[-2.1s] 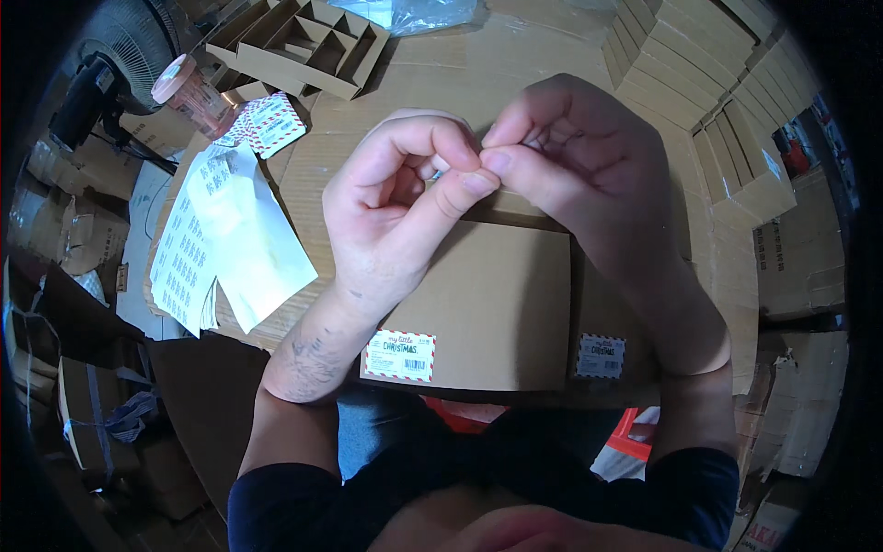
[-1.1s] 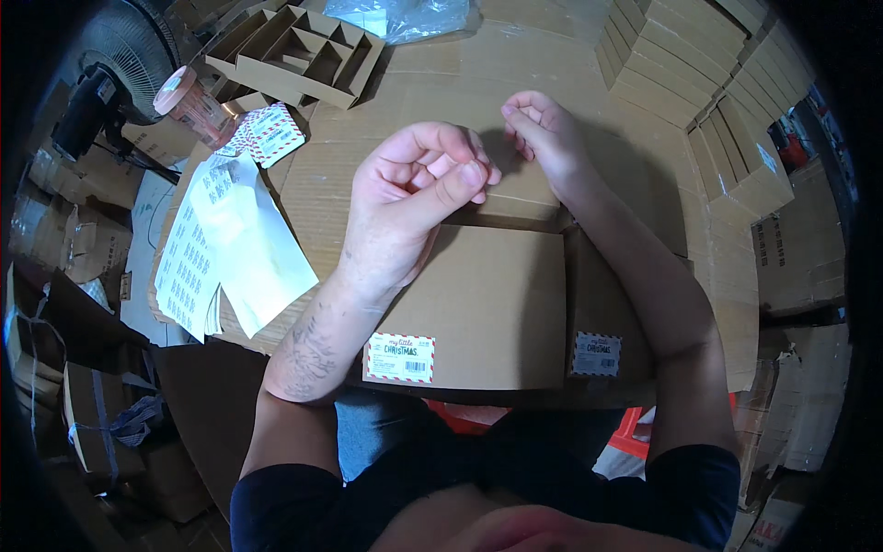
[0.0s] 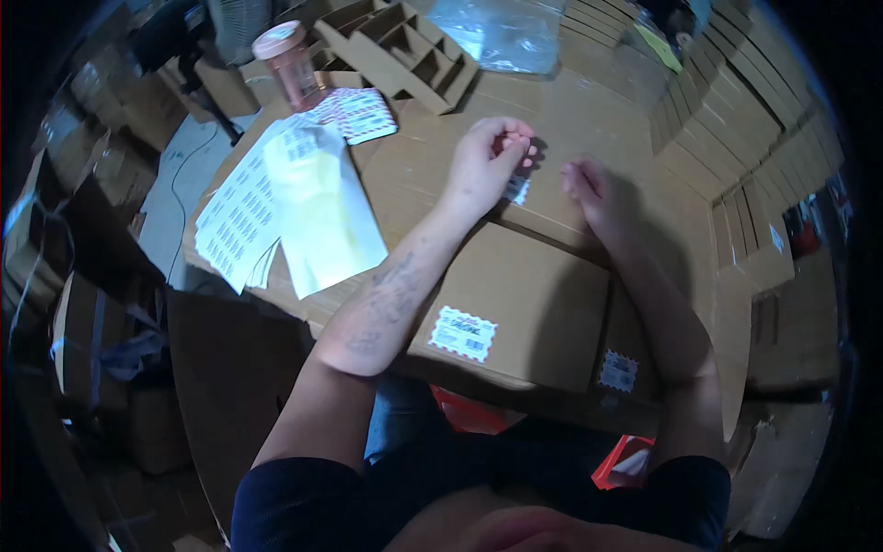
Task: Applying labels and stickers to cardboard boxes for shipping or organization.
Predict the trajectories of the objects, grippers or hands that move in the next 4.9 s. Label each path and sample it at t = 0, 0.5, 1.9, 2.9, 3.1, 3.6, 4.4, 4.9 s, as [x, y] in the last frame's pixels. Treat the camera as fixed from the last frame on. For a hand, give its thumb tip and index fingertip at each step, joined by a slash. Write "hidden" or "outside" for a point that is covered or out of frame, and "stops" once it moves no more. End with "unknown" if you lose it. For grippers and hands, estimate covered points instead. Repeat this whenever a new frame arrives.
yellow and white label backing sheet: [322, 207] [322, 207] [340, 204] [448, 183] [447, 193] [427, 200] [432, 196] [452, 204]
left hand: [526, 140]/[530, 136] [534, 126]/[548, 128] [503, 117]/[513, 119] [483, 110]/[502, 118] [479, 131]/[501, 142] [461, 121]/[484, 130] [456, 151]/[461, 124] [473, 141]/[474, 110]
right hand: [563, 175]/[560, 177] [330, 538]/[277, 515] [307, 144]/[322, 115] [526, 130]/[528, 126] [517, 149]/[514, 123] [508, 159]/[498, 138] [504, 153]/[501, 132] [522, 148]/[517, 132]

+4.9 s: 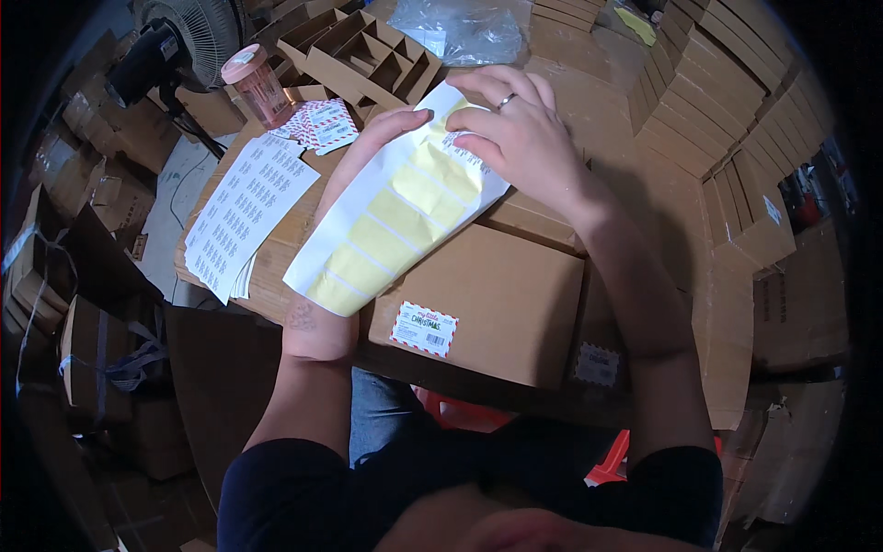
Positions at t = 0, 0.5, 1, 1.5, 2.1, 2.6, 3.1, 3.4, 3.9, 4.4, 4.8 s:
yellow and white label backing sheet: [403, 204] [404, 210] [392, 216] [399, 216] [392, 207] [385, 201] [393, 201] [395, 200] [395, 204] [384, 174] [391, 181]
small white printed label: hidden hidden hidden hidden hidden [465, 135] [474, 128] [483, 114] [491, 97] [496, 160] [495, 131]
left hand: [416, 140]/[417, 110] [422, 122]/[431, 113] [431, 159]/[434, 133] [425, 126]/[439, 124] [425, 121]/[448, 122] [419, 121]/[444, 124] [424, 127]/[449, 130] [429, 127]/[457, 134] [429, 131]/[457, 137] [382, 108]/[415, 109] [379, 112]/[398, 105]
right hand: [467, 140]/[459, 125] [463, 143]/[461, 133] [466, 147]/[459, 139] [463, 146]/[461, 140] [475, 142]/[464, 133] [480, 129]/[474, 120] [481, 122]/[482, 116] [493, 110]/[495, 105] [503, 97]/[510, 90] [503, 156]/[509, 152] [502, 129]/[505, 126]

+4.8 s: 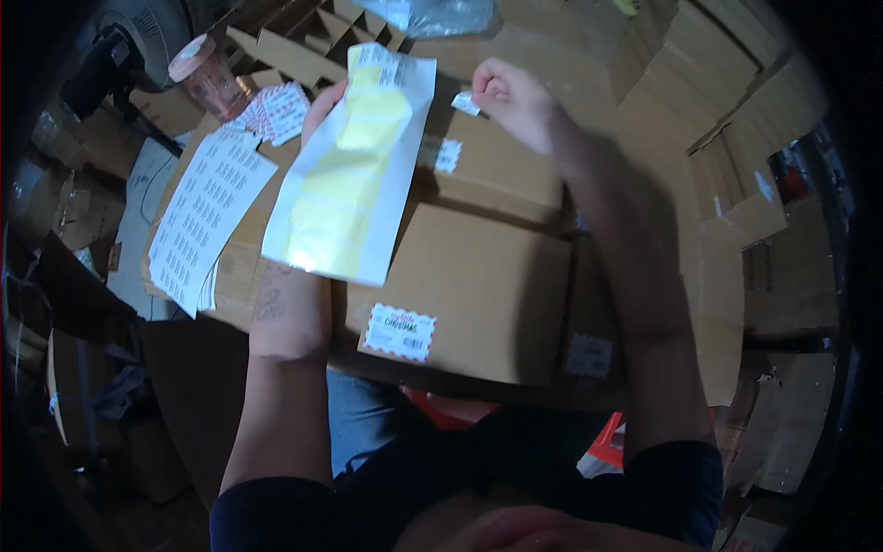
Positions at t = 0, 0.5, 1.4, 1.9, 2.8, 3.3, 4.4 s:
yellow and white label backing sheet: [353, 166] [388, 195] [445, 219] [445, 219] [444, 215] [449, 205] [270, 128]
small white printed label: [466, 103] [474, 64] [446, 104] [443, 100] [435, 95] [427, 92] hidden
small white printed label: hidden hidden hidden hidden [463, 79] [495, 58] [478, 151]
left hand: [335, 91]/[357, 82] [407, 112]/[425, 76] [457, 117]/[462, 117] [454, 109]/[463, 112] [448, 99]/[459, 106] [442, 99]/[453, 108] [295, 101]/[307, 91]
right hand: [475, 101]/[478, 98] [488, 63]/[493, 62] [463, 103]/[470, 91] [468, 92]/[474, 88] [462, 82]/[470, 80] [494, 57]/[499, 57] [475, 152]/[483, 151]

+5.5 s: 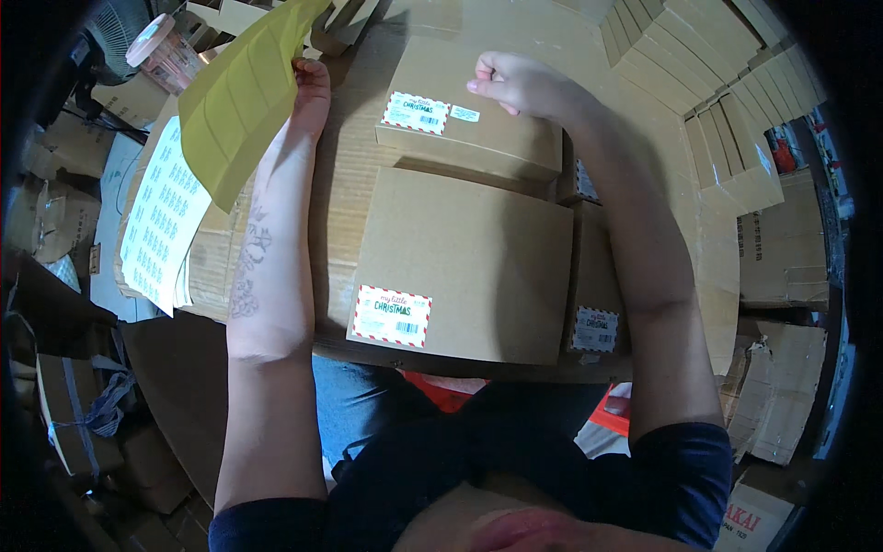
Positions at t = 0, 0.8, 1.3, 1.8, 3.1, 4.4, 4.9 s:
yellow and white label backing sheet: [246, 99] [420, 145] [436, 166] [405, 123] [396, 124] [408, 111] [403, 178]
small white printed label: hidden [382, 34] [413, 37] hidden [629, 190] stops
left hand: [280, 58]/[300, 49] [379, 49]/[408, 40] [411, 54]/[441, 43] [361, 42]/[393, 37] [344, 44]/[376, 36] [361, 44]/[382, 32] [414, 84]/[430, 69]
right hand: [462, 100]/[488, 89] outside [449, 22]/[454, 19] [616, 159]/[618, 154] [616, 178]/[623, 175] [643, 170]/[637, 167] [466, 102]/[462, 64]

